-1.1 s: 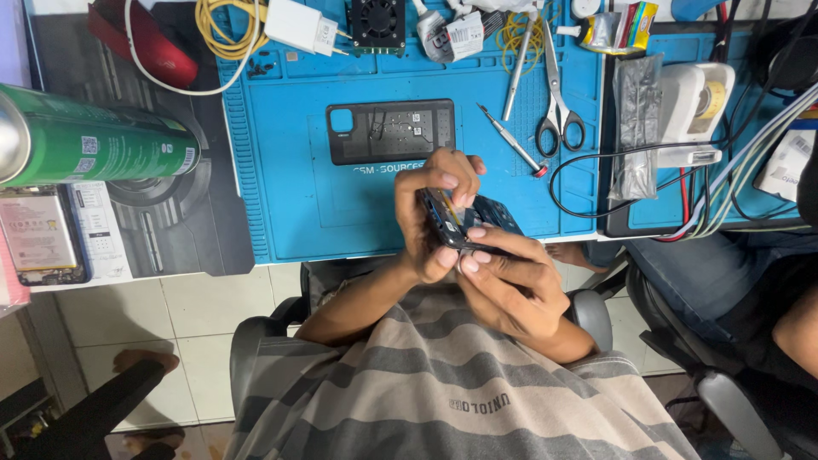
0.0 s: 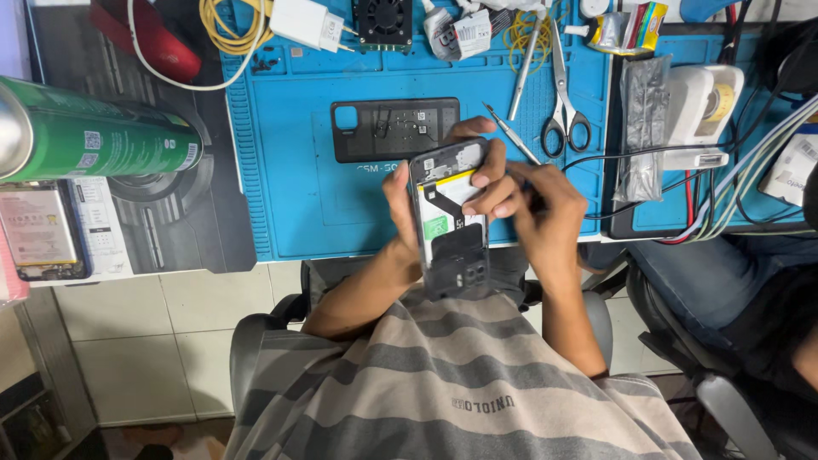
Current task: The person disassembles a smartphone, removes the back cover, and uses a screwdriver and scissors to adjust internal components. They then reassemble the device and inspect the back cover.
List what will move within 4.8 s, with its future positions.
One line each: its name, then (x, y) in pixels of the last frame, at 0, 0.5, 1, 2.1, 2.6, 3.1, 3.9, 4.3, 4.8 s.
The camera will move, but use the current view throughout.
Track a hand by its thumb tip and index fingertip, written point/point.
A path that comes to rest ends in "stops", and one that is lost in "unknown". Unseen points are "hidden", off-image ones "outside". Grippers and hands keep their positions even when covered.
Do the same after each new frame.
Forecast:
smartphone with exposed battery: (451, 220) (452, 231) (457, 243) (461, 218) (455, 226) (448, 231) (444, 241) (462, 230) (465, 226)
left hand: (391, 165)/(490, 137) (401, 158)/(503, 153) (412, 178)/(514, 159) (490, 262)/(460, 152) (487, 252)/(446, 170) (490, 252)/(436, 181) (462, 299)/(447, 306) (474, 307)/(452, 324) (506, 314)/(442, 334)
right hand: (515, 188)/(513, 162) (510, 194)/(518, 167) (533, 161)/(530, 136) (482, 239)/(493, 218) (483, 264)/(478, 217) (474, 256)/(472, 222) (498, 328)/(516, 302) (520, 332)/(586, 334) (519, 329)/(592, 242)

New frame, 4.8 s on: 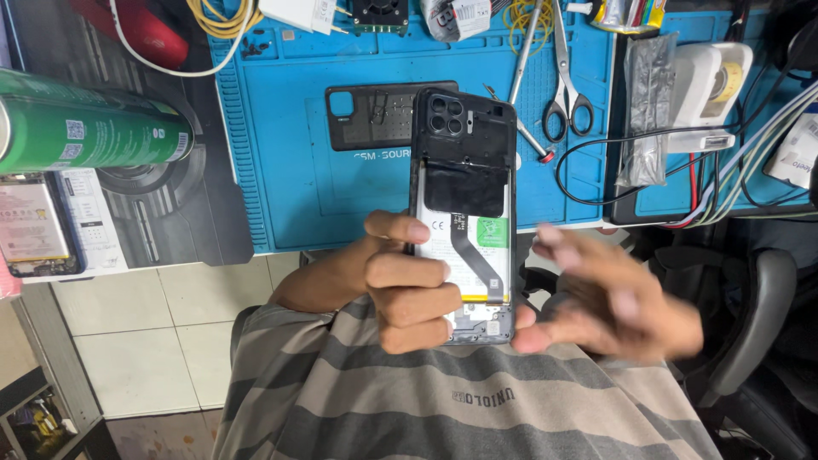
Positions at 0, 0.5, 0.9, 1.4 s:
smartphone with exposed battery: (464, 217) (462, 165) (456, 136) (460, 137)
left hand: (507, 306)/(442, 328) (447, 356)/(418, 222) (470, 191)/(416, 116) (477, 189)/(421, 121)
right hand: (520, 321)/(596, 231) (507, 231)/(516, 174) (507, 189)/(519, 157) (504, 185)/(518, 155)

